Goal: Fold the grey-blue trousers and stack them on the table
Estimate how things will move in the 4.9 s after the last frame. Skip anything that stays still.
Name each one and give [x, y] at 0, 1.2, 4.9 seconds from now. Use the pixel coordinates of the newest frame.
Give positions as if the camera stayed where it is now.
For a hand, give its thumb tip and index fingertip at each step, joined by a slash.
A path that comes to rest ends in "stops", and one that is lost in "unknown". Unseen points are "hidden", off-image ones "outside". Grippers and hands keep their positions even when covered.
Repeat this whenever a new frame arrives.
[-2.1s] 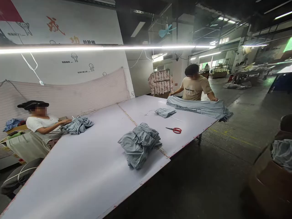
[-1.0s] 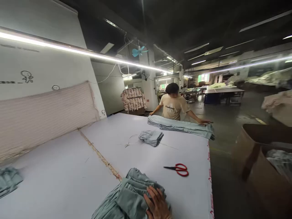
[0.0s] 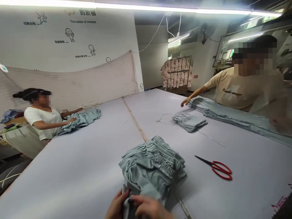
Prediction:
grey-blue trousers: [148, 172] outside outside
grey-blue trousers: hidden [150, 170] [139, 179]
left hand: [129, 188]/[130, 184] outside unknown
right hand: [145, 205]/[143, 199] outside [118, 218]/[113, 211]

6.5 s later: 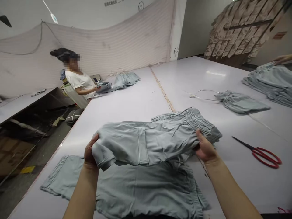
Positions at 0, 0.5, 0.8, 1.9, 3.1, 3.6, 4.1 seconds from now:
grey-blue trousers: [148, 144] [116, 204] [123, 198] [108, 179] hidden [117, 177] [145, 172]
left hand: [99, 136]/[106, 132] [73, 165]/[74, 162] [99, 178]/[95, 172] [86, 168]/[86, 167] [39, 168]/[38, 163] [127, 162]/[127, 164] [137, 162]/[135, 162]
right hand: [195, 128]/[186, 128] [186, 182]/[175, 176] [177, 187]/[172, 183] [184, 187]/[182, 180] unknown

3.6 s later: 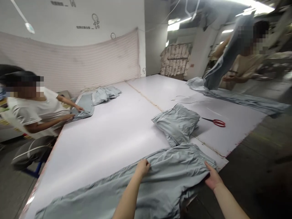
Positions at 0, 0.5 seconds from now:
grey-blue trousers: [144, 186] [168, 164]
left hand: [149, 164]/[149, 166] [156, 161]/[154, 162]
right hand: [202, 161]/[199, 159] [200, 152]/[201, 149]

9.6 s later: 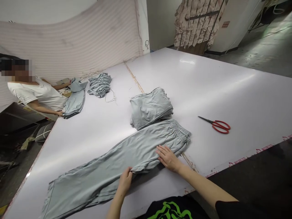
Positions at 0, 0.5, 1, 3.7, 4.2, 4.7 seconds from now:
grey-blue trousers: [123, 161] [122, 161] [123, 162] [135, 146] stops
grey-blue trousers: [151, 105] [151, 105] [151, 105] [132, 111] [128, 130] [141, 165]
left hand: [131, 172]/[136, 172] [133, 170]/[136, 171] [144, 174]/[146, 178] [101, 107]/[105, 105] [84, 132]/[89, 127] [99, 182]/[97, 176]
right hand: [159, 158]/[155, 152] [150, 167]/[148, 166] [158, 172]/[154, 173] unknown

